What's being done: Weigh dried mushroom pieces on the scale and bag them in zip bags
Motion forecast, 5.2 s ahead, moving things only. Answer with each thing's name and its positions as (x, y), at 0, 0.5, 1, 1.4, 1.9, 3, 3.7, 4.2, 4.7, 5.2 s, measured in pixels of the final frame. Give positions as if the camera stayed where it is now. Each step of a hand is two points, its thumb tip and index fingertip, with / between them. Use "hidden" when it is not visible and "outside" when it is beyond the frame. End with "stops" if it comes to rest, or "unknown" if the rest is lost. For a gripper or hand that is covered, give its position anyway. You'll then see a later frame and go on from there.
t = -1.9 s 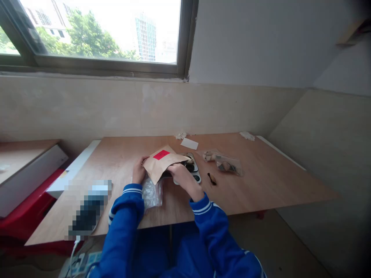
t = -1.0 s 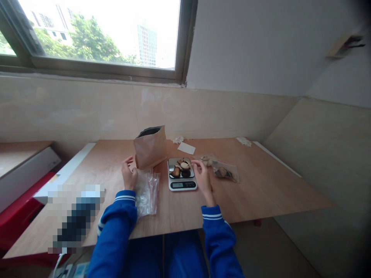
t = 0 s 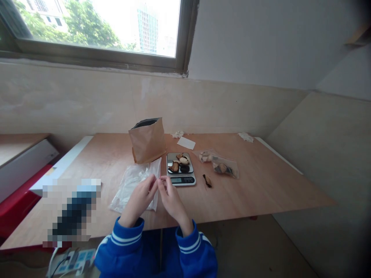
clear zip bag: (153, 182) (158, 182) (151, 182) (158, 179) (164, 179) (158, 176) (158, 177) (158, 176) stops
pale and dark mushroom caps: (184, 164) (184, 164) (184, 164) (184, 164) (178, 158) (159, 183) (160, 182) (161, 181) (164, 179) (166, 180)
brown mushroom cap: (174, 167) (174, 167) (174, 167) (174, 167) (174, 167) (176, 164) (166, 159) hidden hidden hidden
thin mushroom stem: (182, 154) (182, 154) (182, 154) (182, 154) (182, 154) (182, 154) (182, 154) (180, 157) (170, 149) hidden
left hand: (159, 181)/(155, 188) (163, 185)/(161, 192) (146, 168)/(144, 179) (154, 167)/(153, 177) (160, 168)/(160, 177) (149, 169)/(151, 180) (151, 169)/(152, 179) (150, 168)/(150, 179) (152, 168)/(152, 178) (150, 169)/(149, 180)
right hand: (160, 181)/(158, 181) (164, 180)/(162, 187) (181, 164)/(179, 156) (183, 167)/(180, 160) (181, 152)/(173, 152) (172, 166)/(173, 161) (158, 157)/(158, 158) (180, 157)/(177, 153) (168, 153)/(169, 143) (168, 182)/(174, 163)

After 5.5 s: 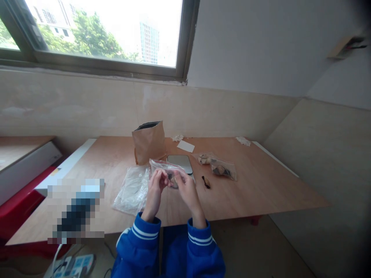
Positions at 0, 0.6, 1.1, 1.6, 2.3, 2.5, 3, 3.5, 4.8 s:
clear zip bag: (169, 175) (172, 182) (174, 180) (172, 180) (174, 182) (177, 183) (177, 183) (179, 182) (173, 185)
pale and dark mushroom caps: (171, 181) (178, 188) (179, 184) (178, 182) (183, 185) (185, 185) (185, 186) (187, 185) (178, 187)
left hand: (162, 171)/(165, 179) (155, 170)/(159, 170) (155, 171)/(157, 170) (153, 171)/(153, 173) (160, 173)/(159, 173) (161, 176)/(160, 175) (165, 176)/(163, 175) (164, 176)/(164, 176) (161, 176)/(160, 176)
right hand: (175, 170)/(168, 169) (187, 171)/(184, 171) (195, 171)/(188, 170) (195, 170)/(190, 171) (193, 171)/(191, 172) (197, 172)/(196, 175) (197, 170)/(191, 171) (199, 170)/(195, 172) (183, 175)/(181, 175)

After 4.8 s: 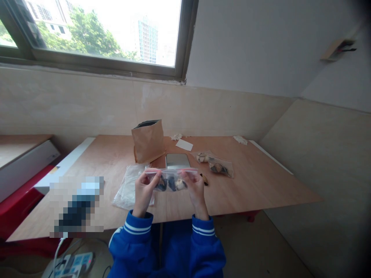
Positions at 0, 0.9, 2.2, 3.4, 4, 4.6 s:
brown paper pouch: (148, 141) (148, 141) (148, 141) (148, 141) (149, 140) (155, 152)
clear zip bag: (172, 181) (173, 183) (172, 182) (208, 171) (224, 170) (225, 171)
pale and dark mushroom caps: (177, 184) (177, 185) hidden (212, 179) (220, 177) (229, 175)
dark mushroom sliver: (205, 180) (205, 180) (205, 180) (205, 180) (205, 180) (186, 162)
left hand: (160, 173)/(160, 173) (166, 175)/(166, 175) (170, 176)/(170, 175) (143, 160)/(149, 159) (147, 158)/(139, 151) (142, 162)/(143, 157)
right hand: (182, 172)/(180, 172) (179, 174)/(178, 176) (174, 174)/(173, 175) (227, 163)/(216, 169) (221, 171)/(227, 167) (186, 164)/(181, 162)

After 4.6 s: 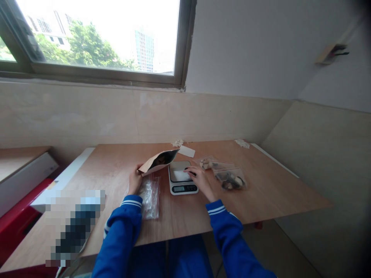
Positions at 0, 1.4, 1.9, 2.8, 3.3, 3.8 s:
brown paper pouch: (158, 161) (159, 171) (159, 171) (157, 169) (154, 154) (154, 154)
right hand: (190, 172)/(185, 171) (157, 180)/(153, 172) (163, 186)/(159, 182) (171, 173)/(167, 173) (181, 170)/(178, 170) (183, 173)/(179, 167)

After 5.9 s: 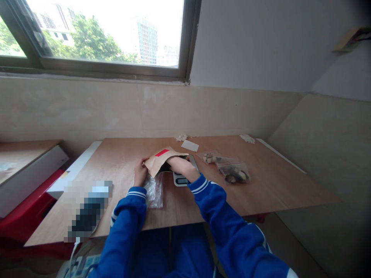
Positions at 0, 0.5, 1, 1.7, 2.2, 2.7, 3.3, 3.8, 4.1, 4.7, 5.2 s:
brown paper pouch: (162, 161) (159, 159) (162, 157) (161, 156) (163, 159) (164, 161) (161, 158) (162, 155) (162, 149) (161, 148) (158, 144)
tan mushroom pieces: hidden (173, 159) (189, 167) stops
tan mushroom slice: hidden hidden hidden hidden hidden hidden (174, 157) (180, 147) (182, 153) (178, 159) (178, 159)
right hand: (164, 163)/(159, 159) (173, 161)/(166, 162) (193, 149)/(194, 145) (186, 145)/(180, 146) (168, 162)/(164, 158) (162, 169)/(157, 161) (176, 160)/(171, 156) (186, 150)/(182, 145) (187, 151)/(185, 150) (180, 153)/(181, 155) (202, 162)/(202, 163)

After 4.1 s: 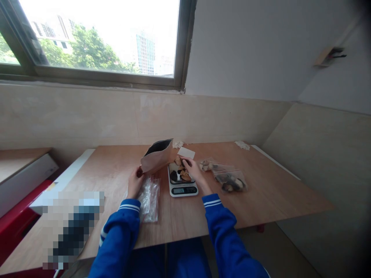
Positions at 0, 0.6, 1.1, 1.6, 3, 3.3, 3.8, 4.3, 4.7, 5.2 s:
brown paper pouch: (157, 157) (157, 156) (153, 151) stops
tan mushroom slice: (178, 161) (174, 167) stops
left hand: (145, 174)/(145, 167) (146, 174)/(145, 167) (145, 172)/(143, 170) (143, 172)/(141, 171) (144, 172)/(142, 170) (137, 173)/(136, 167) (134, 175)/(135, 170) stops
right hand: (183, 159)/(180, 158) (176, 161)/(176, 162) (198, 170)/(198, 171) (199, 176)/(196, 174) (197, 174)/(192, 171) (199, 176)/(195, 175) (198, 176)/(197, 176) (179, 166)/(174, 164) (179, 165)/(177, 165) (178, 160)/(178, 160)

